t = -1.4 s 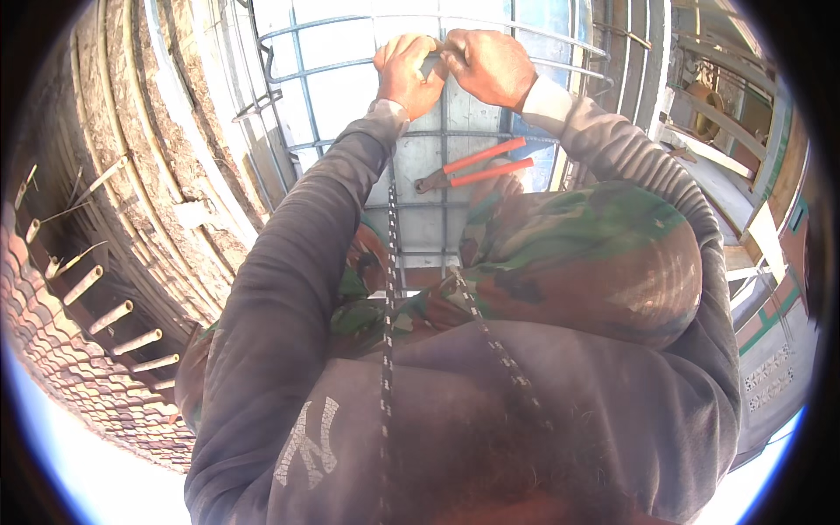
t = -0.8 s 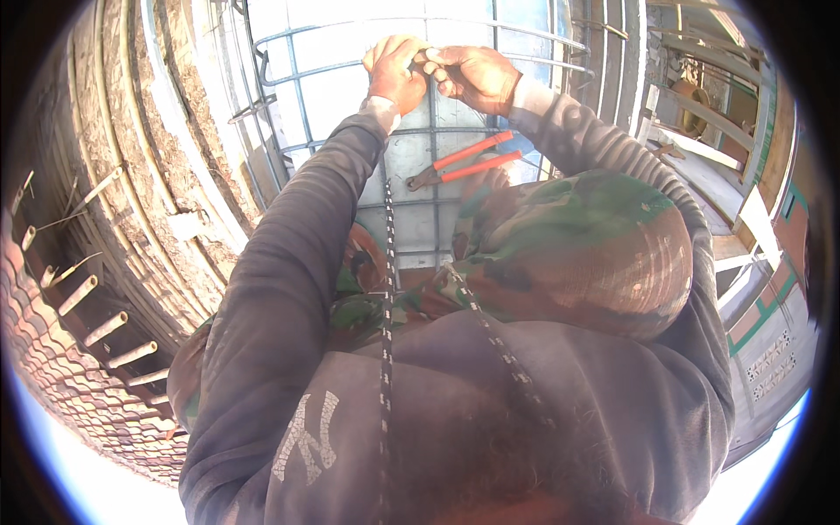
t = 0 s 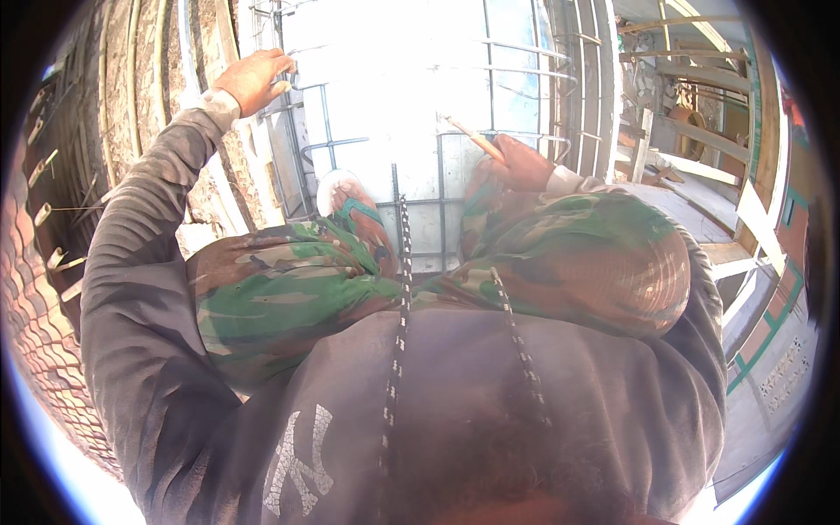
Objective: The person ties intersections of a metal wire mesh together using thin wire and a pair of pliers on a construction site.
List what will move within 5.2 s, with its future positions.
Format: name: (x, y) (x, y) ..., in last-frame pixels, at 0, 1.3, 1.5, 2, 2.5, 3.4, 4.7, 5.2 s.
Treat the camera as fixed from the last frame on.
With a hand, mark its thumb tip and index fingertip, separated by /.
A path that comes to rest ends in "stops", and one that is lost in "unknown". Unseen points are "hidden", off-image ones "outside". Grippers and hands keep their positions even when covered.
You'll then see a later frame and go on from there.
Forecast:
orange-handled pliers: (480, 142) (466, 56) (454, 54) (441, 57) (408, 93) (404, 81) (400, 115) (384, 144)
left hand: (282, 85)/(284, 69) (313, 83)/(323, 75) (319, 82)/(325, 78) (314, 82)/(325, 74) (321, 82)/(327, 78) (321, 83)/(327, 78) (324, 78)/(325, 66) (389, 117)/(391, 109)
right hand: (494, 164)/(500, 149) (522, 63)/(502, 57) (515, 56)/(502, 55) (507, 56)/(511, 54) (460, 111)/(474, 117) (469, 119)/(489, 111) (477, 133)/(496, 139) (435, 168)/(453, 157)

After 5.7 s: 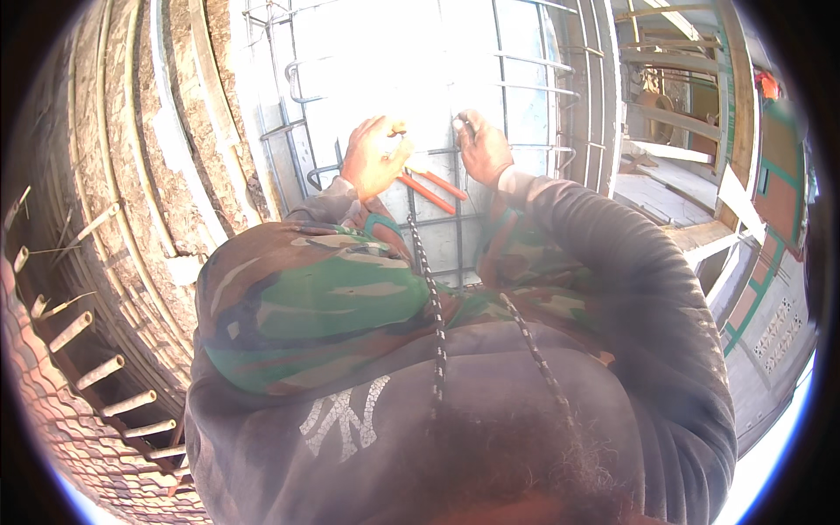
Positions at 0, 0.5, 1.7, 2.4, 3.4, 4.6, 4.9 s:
orange-handled pliers: (429, 188) (429, 188) (385, 93) (406, 47) (381, 69) (415, 85) (416, 103)
thin tie wire: hidden (371, 93) (461, 80) hidden (412, 93) stops
left hand: (409, 140)/(405, 127) (340, 71)/(349, 67) (379, 95)/(378, 89) (433, 60)/(433, 41) (412, 73)/(409, 70) (381, 82)/(383, 75) (389, 88)/(389, 79)
right hand: (461, 130)/(460, 124) (394, 97)/(391, 105) (456, 87)/(455, 84) (448, 35)/(430, 47) (432, 112)/(430, 110) (417, 104)/(418, 103) (414, 94)/(412, 96)

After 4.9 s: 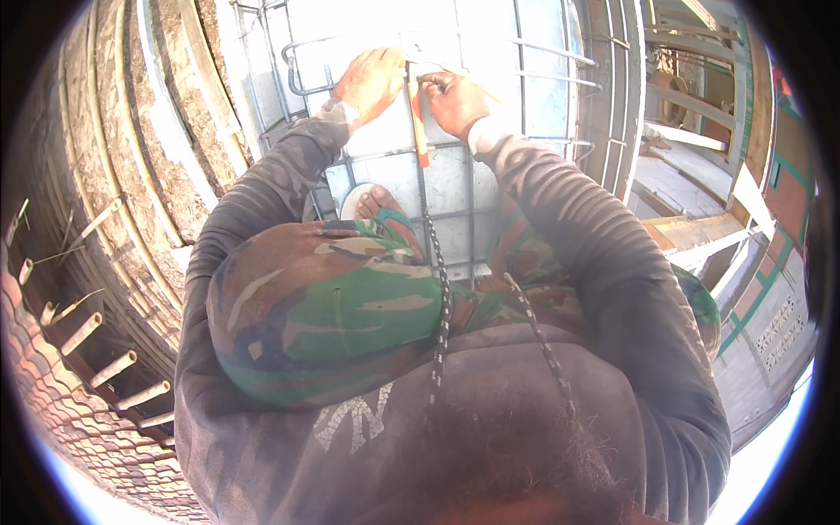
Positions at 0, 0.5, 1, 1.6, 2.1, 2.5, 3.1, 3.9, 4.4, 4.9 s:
orange-handled pliers: (428, 94) (427, 87) (499, 20) (499, 20) (499, 20) (499, 20) outside (480, 87) (440, 121) (443, 113)
thin tie wire: (428, 84) (432, 82) (432, 73) (413, 76) (406, 74) (409, 86) (468, 114) (443, 89) (421, 99) (422, 97)
left hand: (397, 76)/(397, 66) (397, 80)/(396, 71) (401, 74)/(399, 66) (403, 76)/(404, 69) (410, 84)/(414, 73) (404, 84)/(407, 74) (397, 80)/(392, 59) (397, 74)/(419, 90) (413, 94)/(425, 97) (414, 94)/(426, 96)
right hand: (425, 83)/(422, 83) (460, 75)/(469, 60) (485, 76)/(492, 66) (423, 85)/(419, 84) (426, 66)/(435, 67) (409, 87)/(406, 101) (531, 22)/(544, 27) (489, 101)/(491, 98) (450, 134)/(452, 128) (454, 125)/(459, 134)

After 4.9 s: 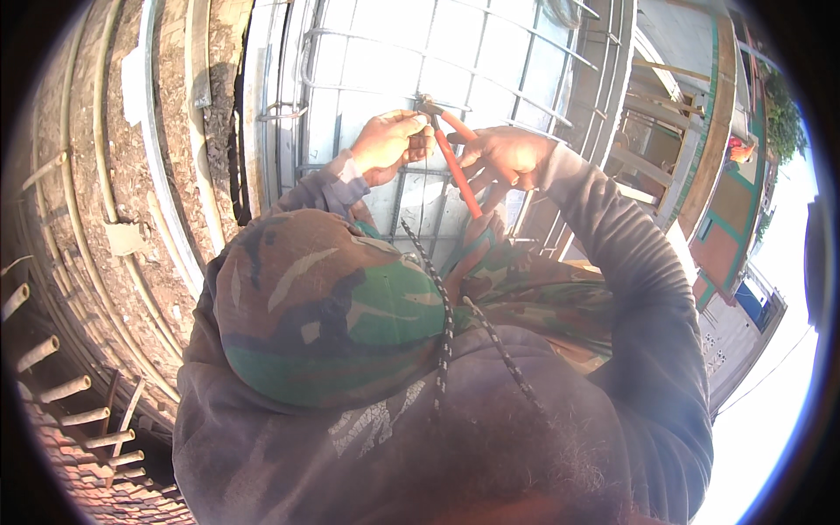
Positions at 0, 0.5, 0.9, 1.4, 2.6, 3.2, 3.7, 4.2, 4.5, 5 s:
orange-handled pliers: (459, 147) (442, 152) (453, 150) (453, 149) (457, 152) (392, 175) (385, 198) (383, 181) (374, 167) (374, 167)
thin tie wire: (428, 123) hidden hidden hidden hidden (365, 145) (376, 152) (358, 121) (362, 123) (369, 126)
left hand: (421, 118)/(430, 123) (437, 107)/(447, 126) (451, 116)/(452, 117) (439, 118)/(443, 123) (450, 104)/(452, 118) (370, 150)/(369, 158) (353, 125)/(378, 130) (356, 109)/(379, 121) (340, 123)/(328, 116) (335, 123)/(320, 115)
right hand: (460, 158)/(455, 166) (449, 150)/(436, 168) (450, 169)/(455, 180) (463, 157)/(462, 188) (467, 187)/(479, 177) (425, 178)/(440, 180) (379, 171)/(367, 175) (394, 160)/(382, 167) (381, 132)/(379, 140) (377, 107)/(379, 111)

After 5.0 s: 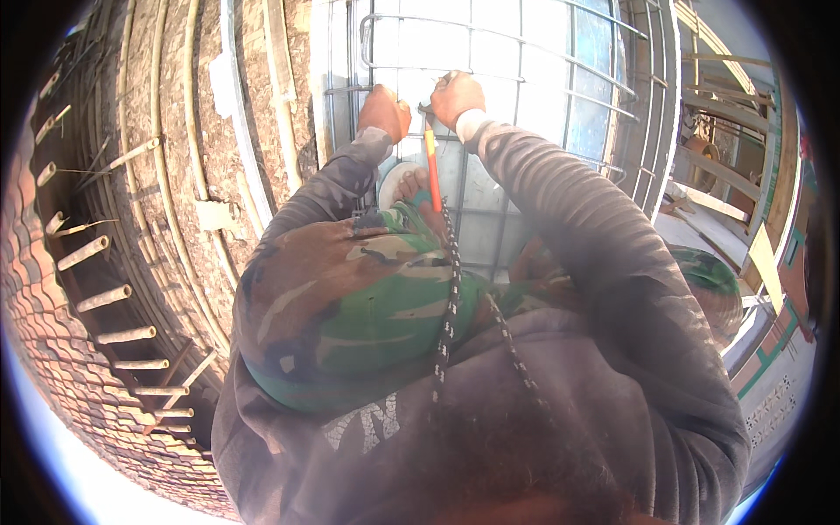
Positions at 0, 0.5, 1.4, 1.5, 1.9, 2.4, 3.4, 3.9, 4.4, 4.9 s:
orange-handled pliers: (436, 147) (436, 147) (436, 147) (436, 147) (436, 147) (440, 132) (397, 26) (387, 25) (382, 36) (384, 38)
thin tie wire: (420, 91) (426, 93) (475, 14) (451, 31) (441, 57) hidden hidden hidden (438, 135) (435, 101)
left hand: (403, 103)/(389, 98) (406, 100)/(393, 87) (426, 50)/(438, 42) (415, 50)/(422, 40) (391, 72)/(403, 48) (432, 170)/(418, 168) (382, 22)/(374, 31) (386, 36)/(381, 38) (374, 49)/(369, 49) (376, 54)/(370, 53)
right hand: (437, 85)/(441, 91) (460, 96)/(463, 96) outside/(510, 14) (519, 10)/(509, 17) (499, 74)/(500, 87) (491, 143)/(493, 127) (392, 20)/(392, 23) (459, 132)/(449, 118) (433, 140)/(429, 140) (458, 127)/(449, 122)

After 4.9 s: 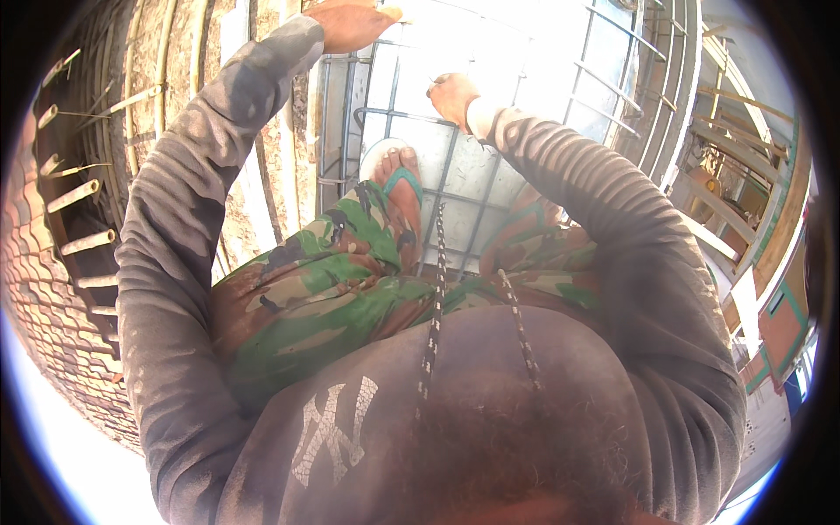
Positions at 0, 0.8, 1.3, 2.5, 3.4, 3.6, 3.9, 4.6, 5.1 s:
orange-handled pliers: (390, 14) (406, 20) (427, 54) (439, 44) (441, 26) (441, 26) (459, 44) (477, 15) (574, 33)
thin tie wire: (434, 83) (428, 75) (419, 70) (402, 49) (407, 46) (402, 48) hidden hidden hidden
left hand: (378, 29)/(373, 28) (383, 33)/(382, 31) (392, 31)/(396, 28) (390, 46)/(400, 31) (400, 44)/(402, 27) (398, 45)/(403, 29) (393, 46)/(400, 30) (401, 45)/(397, 30) (490, 42)/(503, 76)
right hand: (453, 111)/(445, 105) (441, 101)/(438, 97) (434, 88)/(426, 82) (408, 56)/(403, 56) (412, 61)/(422, 66) (412, 48)/(406, 63) (450, 31)/outside outside (586, 3)/(556, 41)

